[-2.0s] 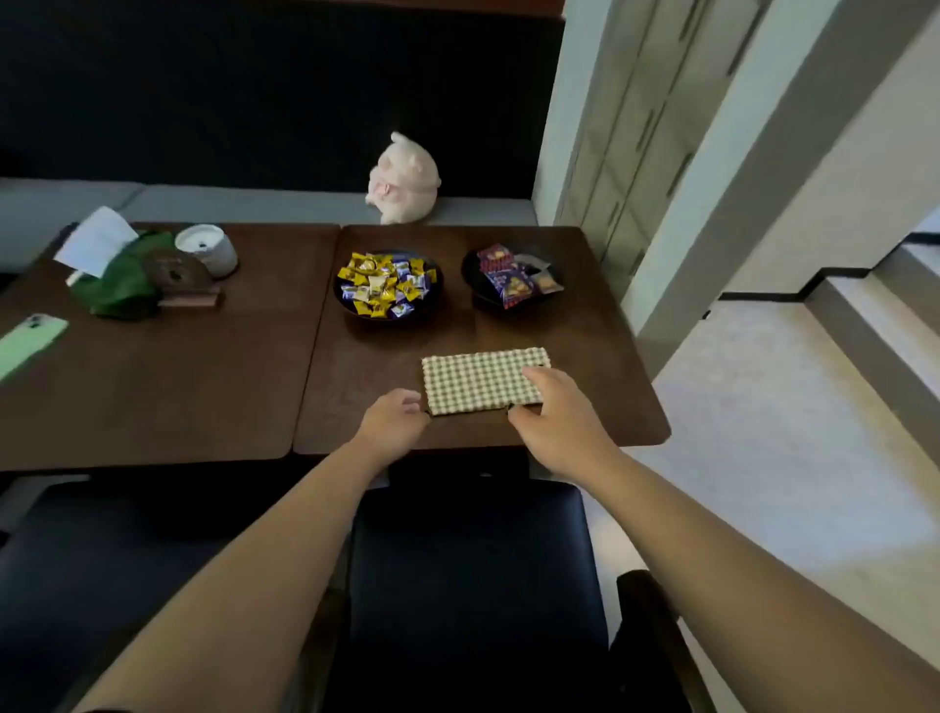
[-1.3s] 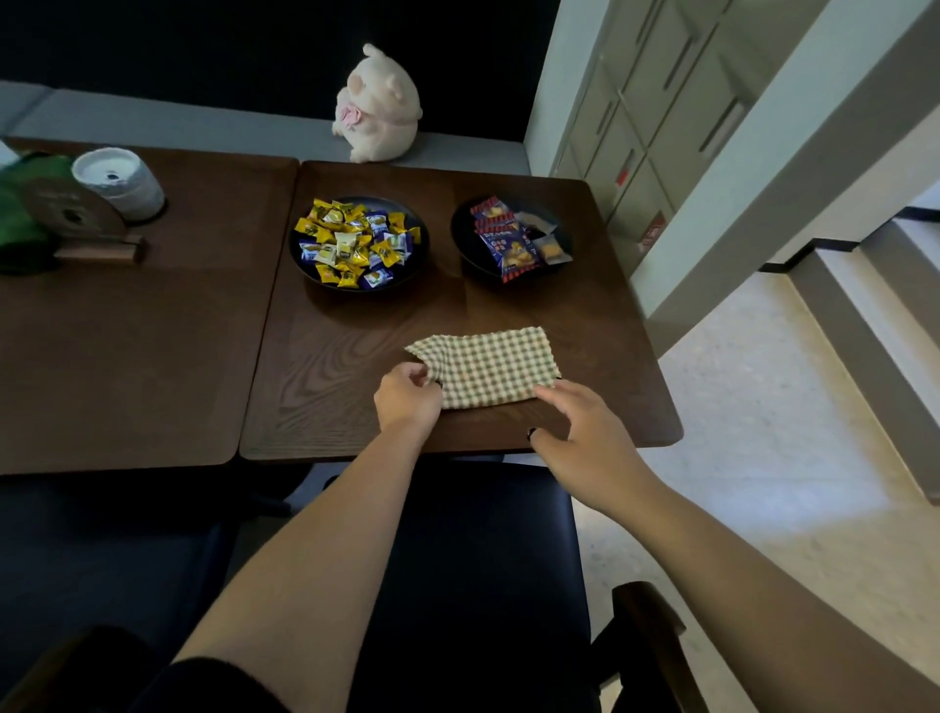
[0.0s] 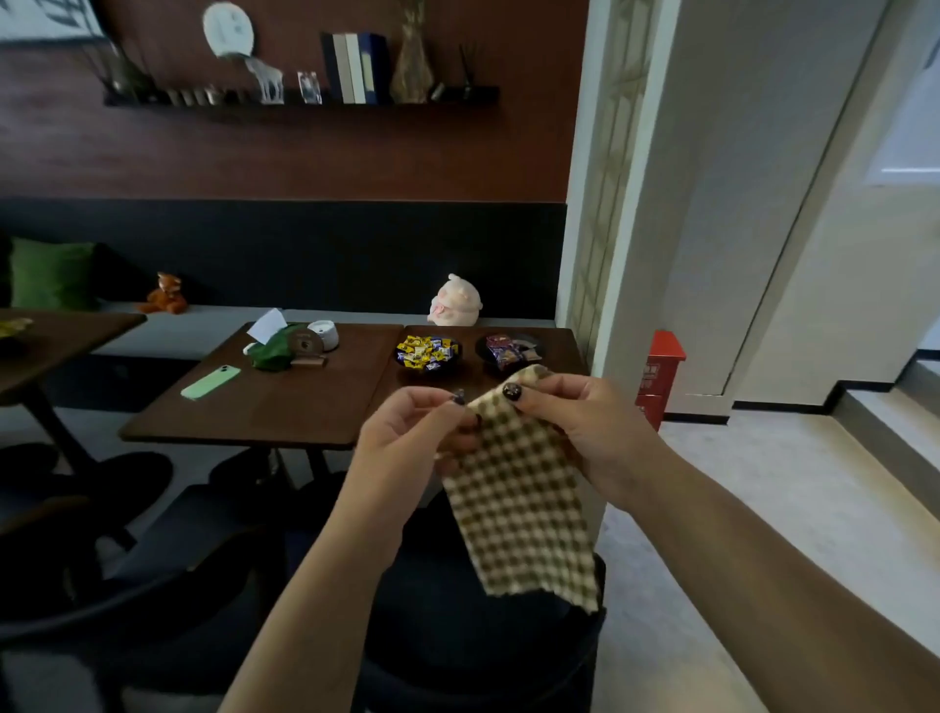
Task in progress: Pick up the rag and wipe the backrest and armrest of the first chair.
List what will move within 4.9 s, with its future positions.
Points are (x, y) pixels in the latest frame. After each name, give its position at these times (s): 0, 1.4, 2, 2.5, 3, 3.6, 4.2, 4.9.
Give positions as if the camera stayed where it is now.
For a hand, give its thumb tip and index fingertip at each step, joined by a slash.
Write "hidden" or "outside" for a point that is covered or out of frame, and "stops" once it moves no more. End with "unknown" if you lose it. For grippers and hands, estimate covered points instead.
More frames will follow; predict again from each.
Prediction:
checkered cloth rag: (520, 492) (491, 452) (549, 403) (581, 378) (550, 376) (517, 486) (559, 567) (611, 586)
left hand: (460, 407)/(462, 404) (464, 426)/(457, 409) (439, 356)/(461, 353) (431, 334)/(468, 315) (440, 353)/(462, 336) (497, 450)/(511, 457) (545, 516)/(564, 510) (561, 621)/(553, 599)
right hand: (506, 396)/(507, 401) (565, 444)/(573, 407) (647, 327)/(630, 318) (724, 319)/(692, 314) (647, 316)/(668, 330) (554, 428)/(560, 409) (575, 532)/(608, 494) (605, 608)/(610, 582)

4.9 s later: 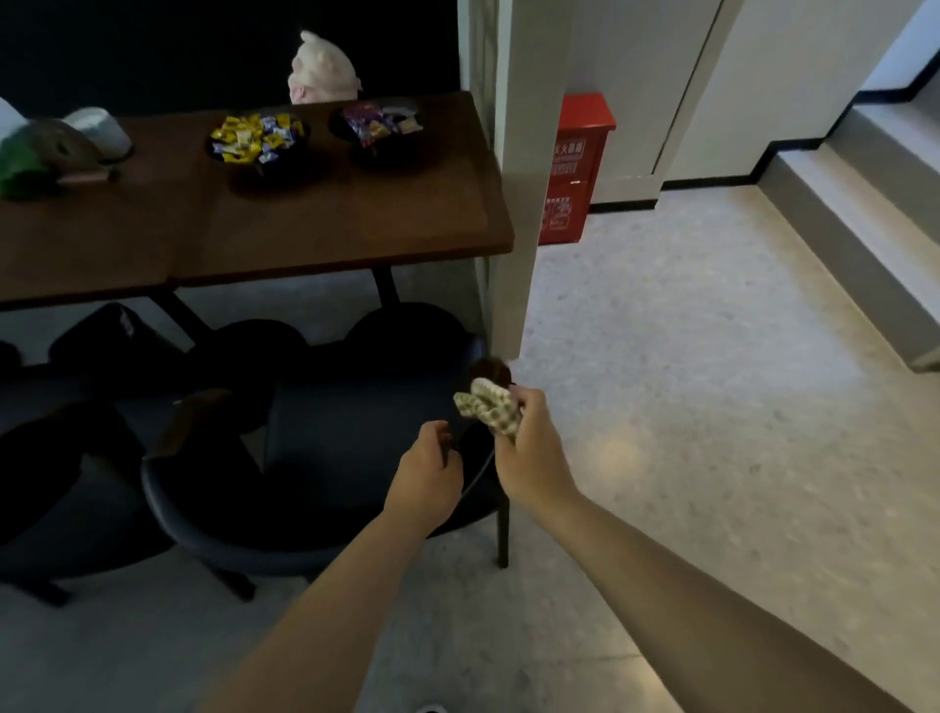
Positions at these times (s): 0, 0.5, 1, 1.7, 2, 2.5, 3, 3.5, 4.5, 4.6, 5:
checkered cloth rag: (491, 404) (469, 435) (482, 379) (497, 418) (494, 404) (494, 434) (507, 431) (503, 448) (507, 456) (513, 459) (497, 457)
left hand: (449, 445)/(442, 422) (441, 452)/(443, 441) (470, 414)/(479, 429) (490, 471)/(486, 455) (490, 472)/(484, 453) (488, 483)/(457, 476) (488, 477)/(456, 494) (495, 483)/(459, 495) (492, 486)/(466, 460) (491, 489)/(463, 467) (455, 521)/(404, 518)
right hand: (497, 423)/(503, 393) (469, 459)/(462, 430) (486, 382)/(474, 372) (508, 418)/(486, 416) (503, 400)/(482, 418) (497, 455)/(502, 419) (499, 444)/(497, 424) (485, 474)/(505, 444) (504, 468)/(515, 446) (507, 470)/(524, 453) (487, 478)/(502, 445)

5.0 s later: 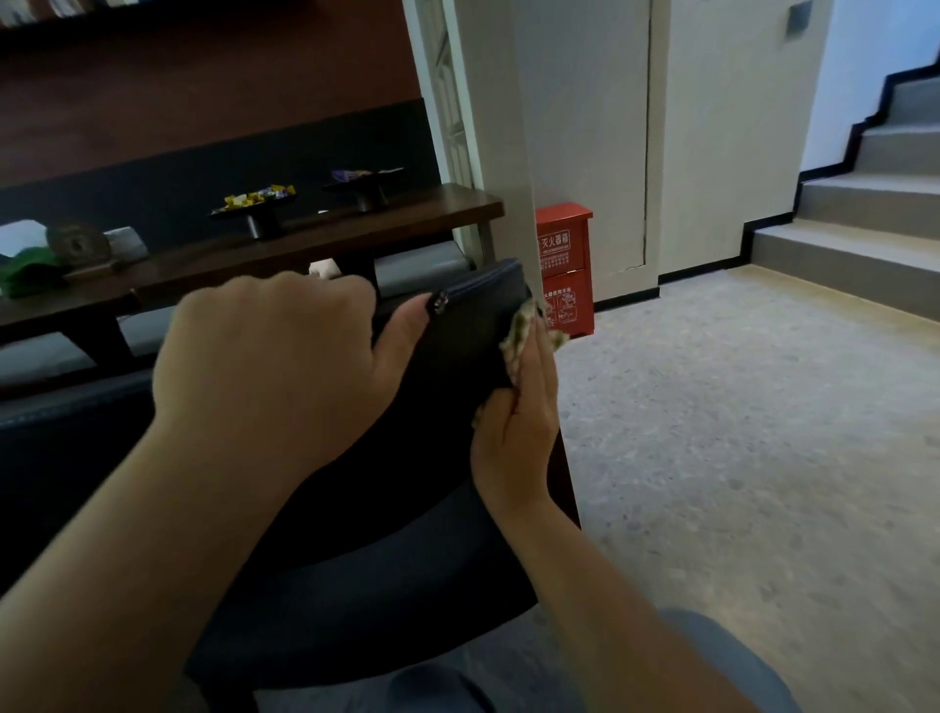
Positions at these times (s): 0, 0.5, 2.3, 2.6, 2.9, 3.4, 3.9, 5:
checkered cloth rag: (520, 341) (498, 315) hidden (513, 263) (472, 258) (459, 261) (432, 269) (419, 261)
right hand: (511, 379)/(524, 325) (485, 354)/(512, 306) unknown

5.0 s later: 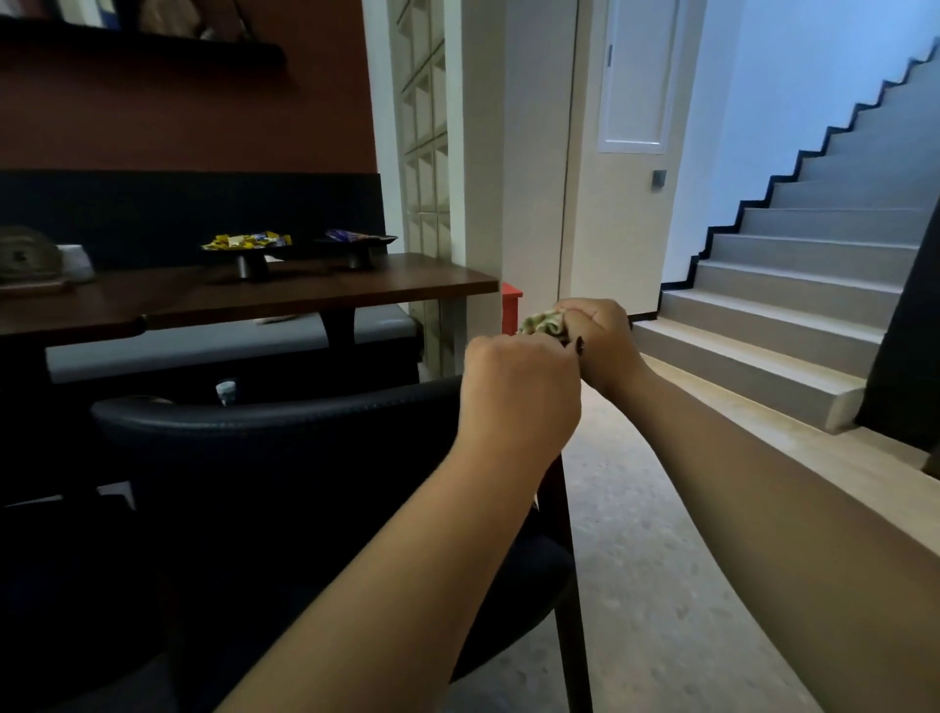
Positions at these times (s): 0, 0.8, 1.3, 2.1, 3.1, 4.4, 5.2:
checkered cloth rag: (545, 325) (481, 349) (485, 349) (424, 368) (387, 394) (262, 435) (196, 475)
left hand: (563, 343)/(536, 374) (336, 364)/(315, 434) (331, 368)/(313, 437) (315, 370)/(304, 431) (31, 329)/(167, 355) (75, 529)/(155, 515) (171, 559)/(230, 512)
right hand: (566, 311)/(563, 343) (510, 318)/(488, 355) (496, 354)/(486, 351) (447, 386)/(445, 362) (208, 380)/(215, 384) (306, 458)/(254, 432) (176, 573)/(171, 538)

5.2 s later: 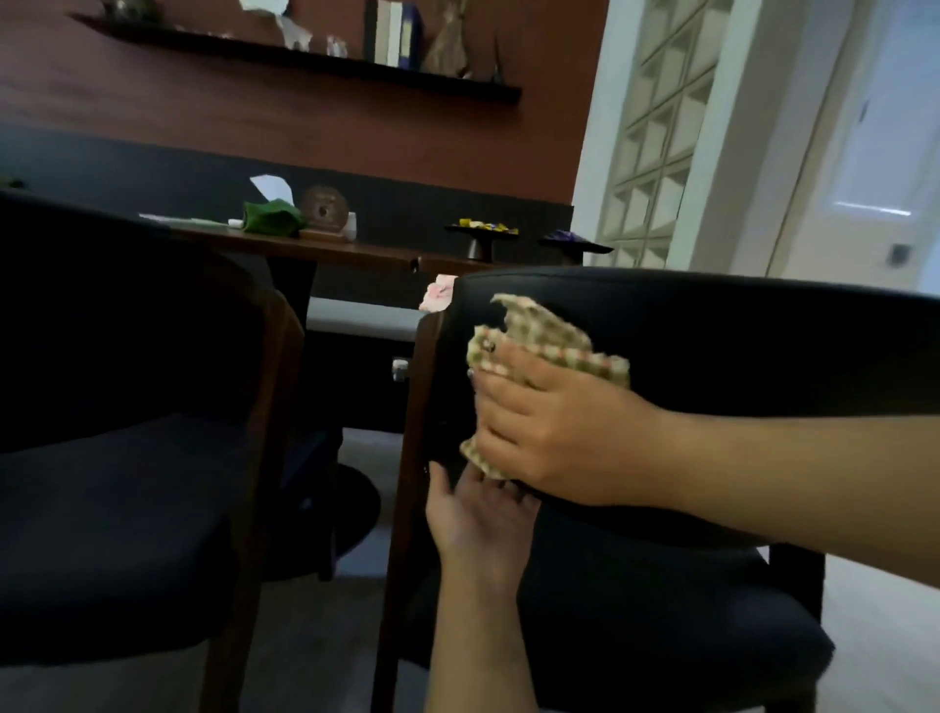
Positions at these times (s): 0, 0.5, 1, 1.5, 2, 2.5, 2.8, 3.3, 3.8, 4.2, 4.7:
checkered cloth rag: (536, 356) (528, 383) (490, 277) (470, 338) (488, 417) (508, 396) (508, 351) (562, 294) (577, 360) (575, 451) (721, 300)
left hand: (443, 449)/(501, 424) (445, 444)/(500, 423) (428, 454)/(500, 427) (429, 476)/(503, 437) (453, 459)/(507, 426) (456, 459)/(506, 432) (450, 467)/(504, 440) (453, 478)/(519, 446) (458, 482)/(520, 449) (515, 480)/(563, 452) (540, 475)/(568, 449)
right hand: (503, 440)/(488, 413) (533, 440)/(504, 412) (450, 329)/(455, 298) (437, 390)/(434, 374) (488, 477)/(475, 440) (482, 459)/(470, 431) (501, 426)/(484, 397) (528, 359)/(511, 321) (559, 407)/(533, 376) (573, 493)/(543, 460) (682, 351)/(656, 312)

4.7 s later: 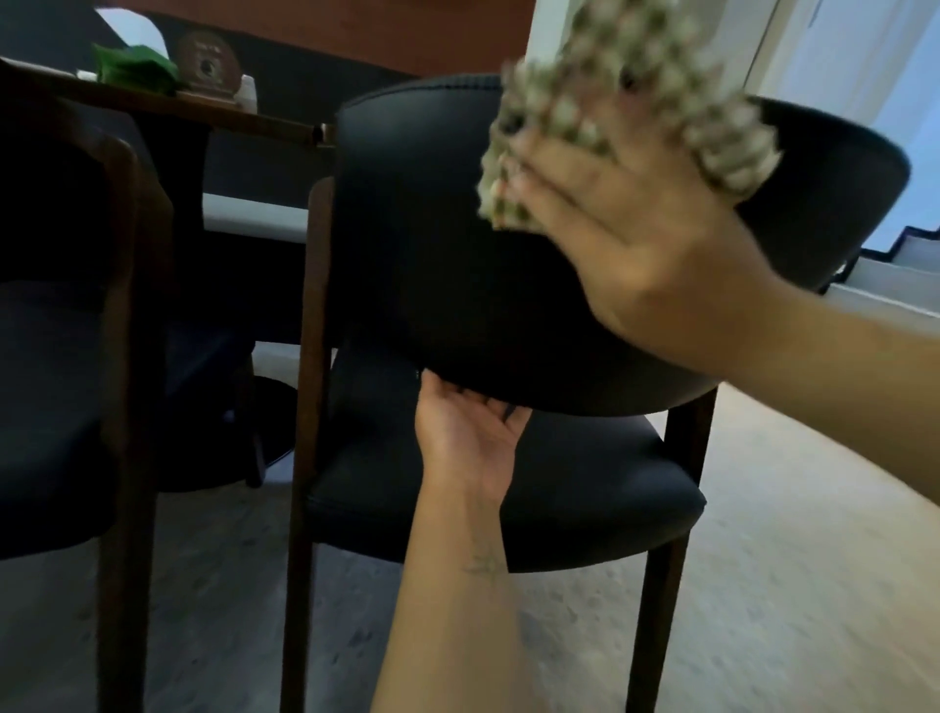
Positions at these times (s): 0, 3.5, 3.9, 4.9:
checkered cloth rag: (617, 118) hidden (759, 248) (875, 208)

